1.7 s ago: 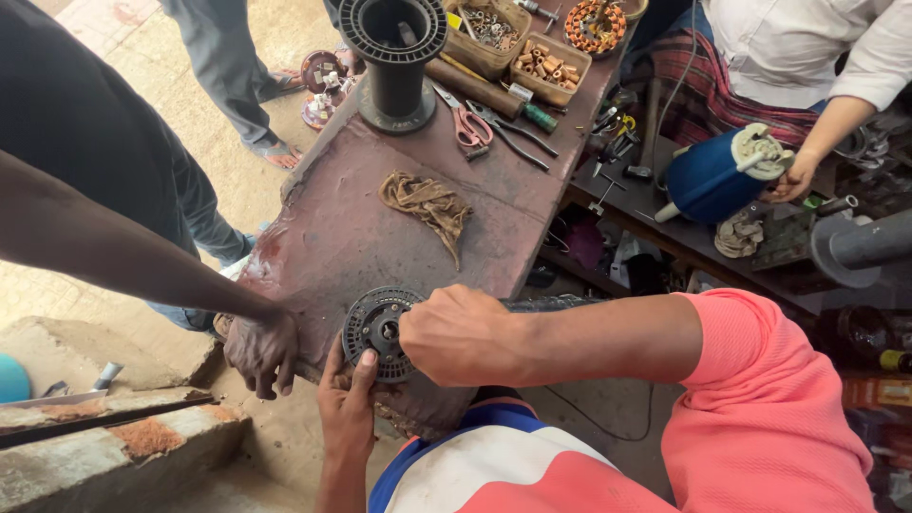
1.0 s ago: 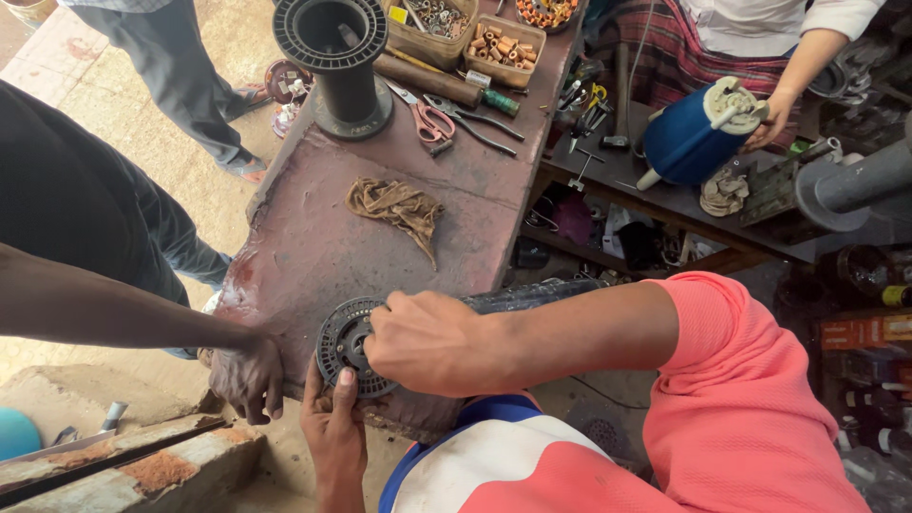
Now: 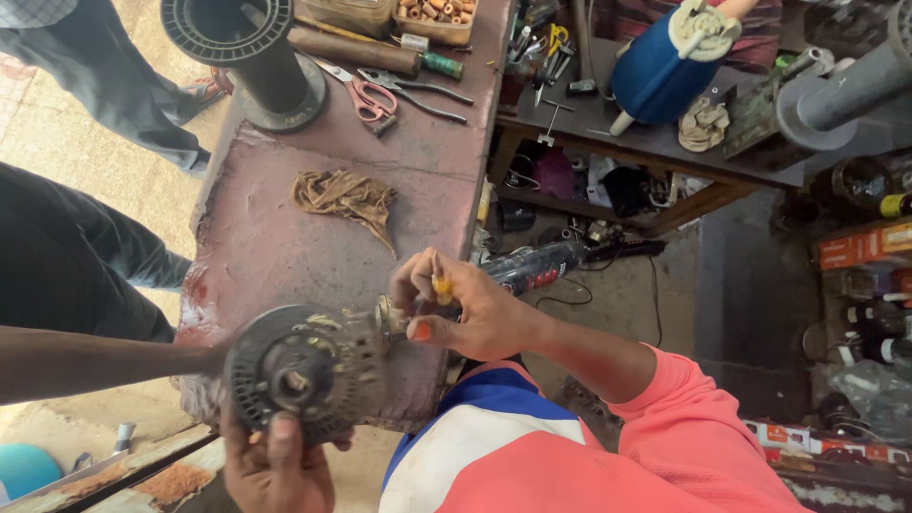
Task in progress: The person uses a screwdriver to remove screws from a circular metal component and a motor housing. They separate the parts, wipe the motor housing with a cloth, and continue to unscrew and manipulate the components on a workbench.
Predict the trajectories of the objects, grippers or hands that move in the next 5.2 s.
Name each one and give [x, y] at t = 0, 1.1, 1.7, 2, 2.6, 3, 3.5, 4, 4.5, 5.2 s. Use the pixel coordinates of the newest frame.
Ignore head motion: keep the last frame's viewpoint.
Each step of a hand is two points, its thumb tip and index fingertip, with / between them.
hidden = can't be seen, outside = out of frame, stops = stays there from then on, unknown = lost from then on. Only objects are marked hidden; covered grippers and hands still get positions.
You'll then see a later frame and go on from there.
round black vented motor cover: [302, 378] [397, 221] stops
yellow-handled screwdriver: [440, 285] [445, 165] [430, 187] [428, 190] [429, 190] [426, 193] [428, 187] [430, 180] [430, 152] [432, 154]
yellowish fan motor on black stand tube: [392, 319] [331, 354] [322, 363] [322, 368] [320, 374] stops
left hand: [285, 420]/[246, 373] [321, 341]/[291, 340] [310, 356]/[280, 356] [309, 362]/[280, 361] [306, 366]/[276, 367] [323, 368]/[280, 368] [322, 365]/[281, 364] [320, 366]/[280, 366] stops
right hand: [415, 329]/[429, 296] [409, 214]/[433, 208] [411, 217]/[429, 206] [413, 221]/[425, 206] [415, 222]/[424, 208] [417, 225]/[423, 211] [412, 224]/[425, 209] [411, 215]/[431, 206] [424, 186]/[433, 178] [420, 202]/[425, 177]

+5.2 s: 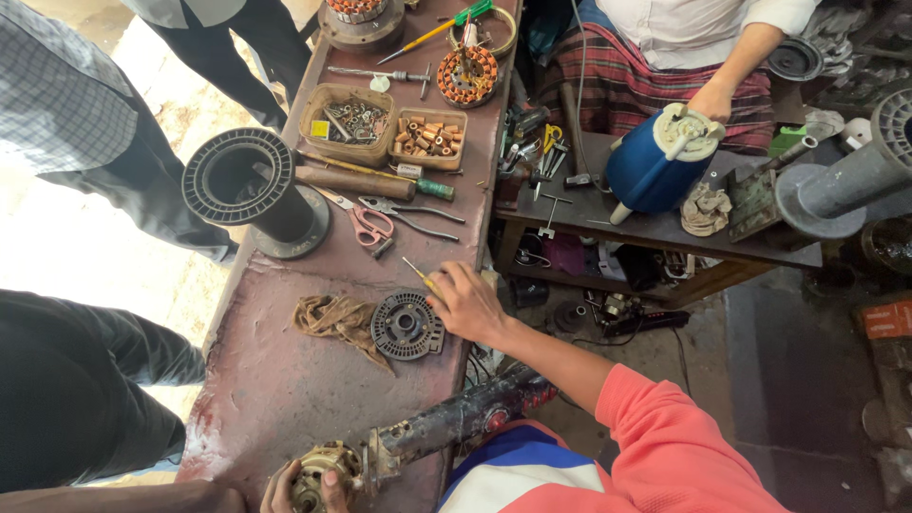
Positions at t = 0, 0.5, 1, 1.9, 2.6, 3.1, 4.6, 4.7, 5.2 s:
round black vented motor cover: [408, 323] [403, 325] [401, 302] [402, 301] [398, 285] [411, 270] stops
yellow-handled screwdriver: [426, 281] [445, 255] stops
dirty brown cloth rag: [335, 318] [335, 318] [335, 318] [335, 318] [335, 318] [326, 319] [356, 233] stops
left hand: [328, 465]/[293, 466] [331, 473]/[293, 471] [328, 472]/[292, 472] [331, 472]/[293, 470] [330, 484]/[294, 481] [342, 470]/[309, 465] [327, 468]/[297, 466] [323, 467]/[295, 467] [309, 480]/[287, 468]
right hand: [429, 301]/[433, 277] [416, 357]/[402, 309] [423, 339]/[390, 299] [426, 337]/[391, 296] [424, 315]/[392, 275] [359, 347]/[335, 314] [419, 493]/[371, 447] stops

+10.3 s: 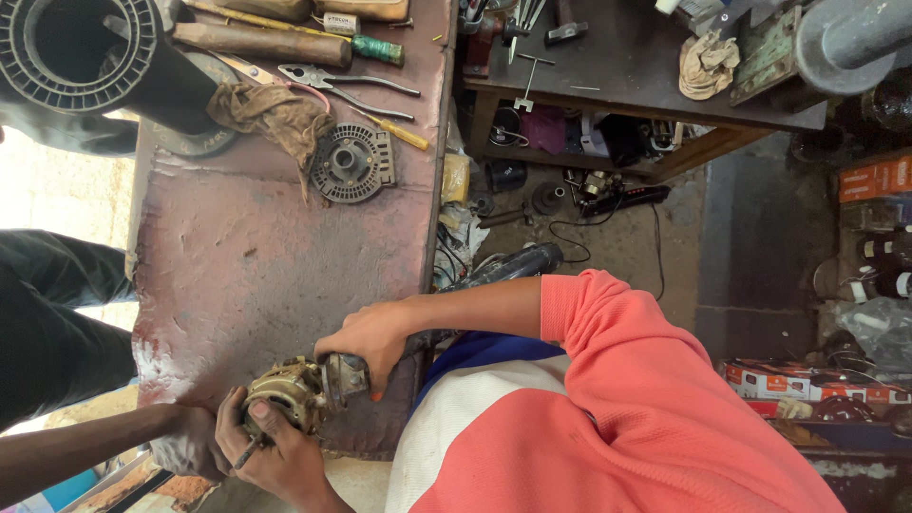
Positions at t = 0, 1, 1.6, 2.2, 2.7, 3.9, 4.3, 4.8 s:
yellow-handled screwdriver: [399, 133] [399, 133] [399, 133] [399, 133] [399, 133] [399, 133] [399, 133] [383, 124]
yellowish fan motor on black stand tube: [286, 398] [288, 399] [287, 397] [282, 399] [282, 355] [289, 338] [284, 344] [278, 345]
left hand: [257, 400]/[241, 393] [258, 401]/[242, 392] [261, 399]/[245, 391] [266, 394]/[234, 394] [254, 420]/[209, 354] [311, 366]/[217, 370] [311, 372]/[212, 380] [360, 391]/[347, 390]
right hand: [382, 400]/[321, 363] [382, 400]/[322, 364] [383, 400]/[323, 362] [382, 388]/[328, 362] [378, 376]/[331, 353] [364, 337]/[307, 320] [370, 353]/[325, 327] [376, 160]/[364, 148]

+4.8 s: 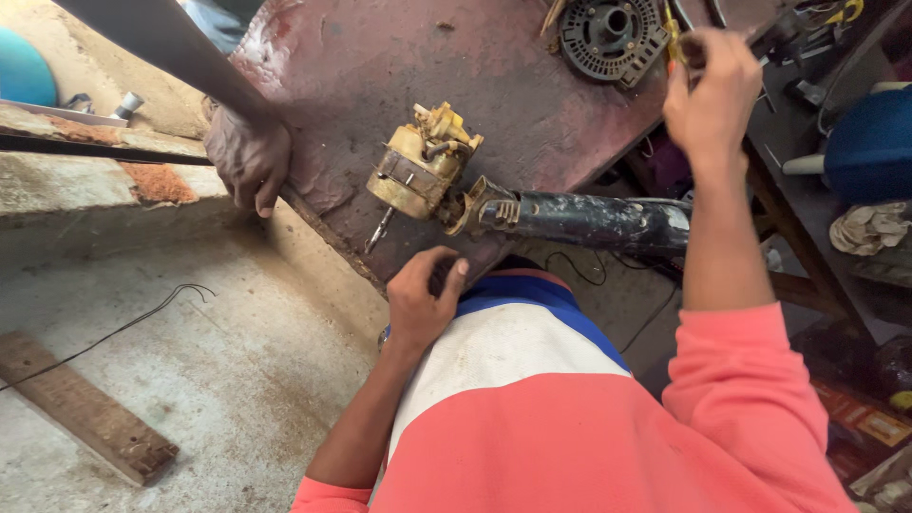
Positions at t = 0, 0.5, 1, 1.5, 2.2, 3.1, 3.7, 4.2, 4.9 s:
yellow-handled screwdriver: [674, 40] [674, 126] [552, 261] [601, 193] [541, 160] [517, 149] [517, 153] [535, 148] [518, 157]
yellowish fan motor on black stand tube: [423, 162] [423, 162] [423, 162] [452, 141] stops
left hand: [465, 265]/[452, 253] [456, 253]/[442, 249] [460, 269]/[447, 259] [470, 168]/[422, 84] [470, 169]/[457, 117] [440, 129]/[450, 134] [437, 127]/[445, 132] [441, 127]/[446, 134] [444, 128]/[430, 120]
right hand: [668, 72]/[675, 51] [665, 150]/[664, 134] [532, 276]/[532, 252] [588, 206]/[592, 181] [538, 165]/[530, 145] [515, 155]/[498, 137] [529, 161]/[512, 152] [530, 153]/[513, 139] [532, 159]/[520, 149]

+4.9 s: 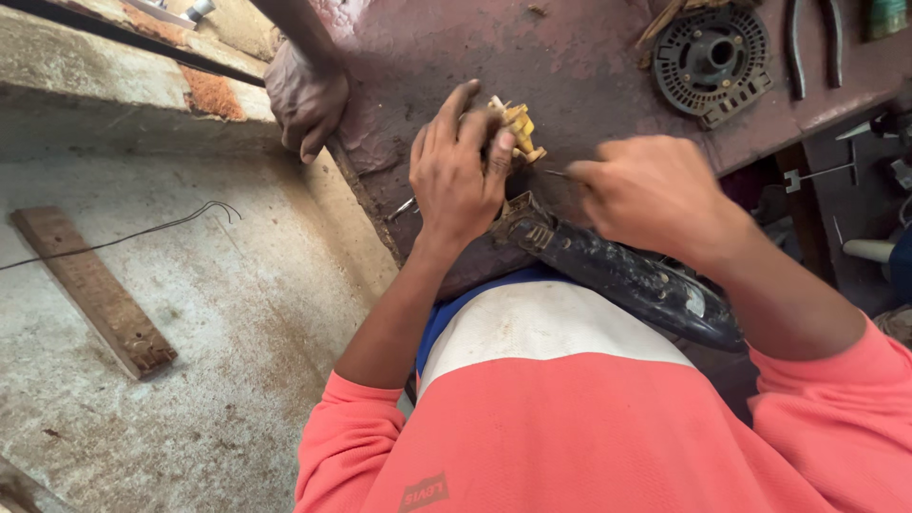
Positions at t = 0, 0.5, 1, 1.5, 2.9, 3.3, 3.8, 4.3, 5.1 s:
yellow-handled screwdriver: [570, 177] [609, 175] [562, 108] [561, 107] [641, 192] [371, 254] [596, 121] stops
yellowish fan motor on black stand tube: [506, 138] [509, 133] [505, 141] [505, 141] [492, 137] [486, 128] [501, 130] [500, 142] [483, 146]
dirty brown cloth rag: [665, 17] [665, 17] [665, 17] [665, 17] [665, 17] [665, 17] [665, 17] outside [370, 169]
left hand: [509, 130]/[495, 114] [504, 144]/[487, 118] [495, 153]/[483, 131] [494, 154]/[484, 132] [483, 139]/[460, 115] [482, 136]/[460, 105] [502, 131]/[484, 102] [528, 114]/[492, 62] [322, 140]/[327, 132]
right hand: [587, 187]/[577, 172] [612, 181]/[605, 164] [578, 110]/[554, 102] [584, 103]/[553, 103] [532, 184]/[530, 165] [374, 285]/[351, 256] [669, 25]/outside outside [637, 44]/[636, 32]

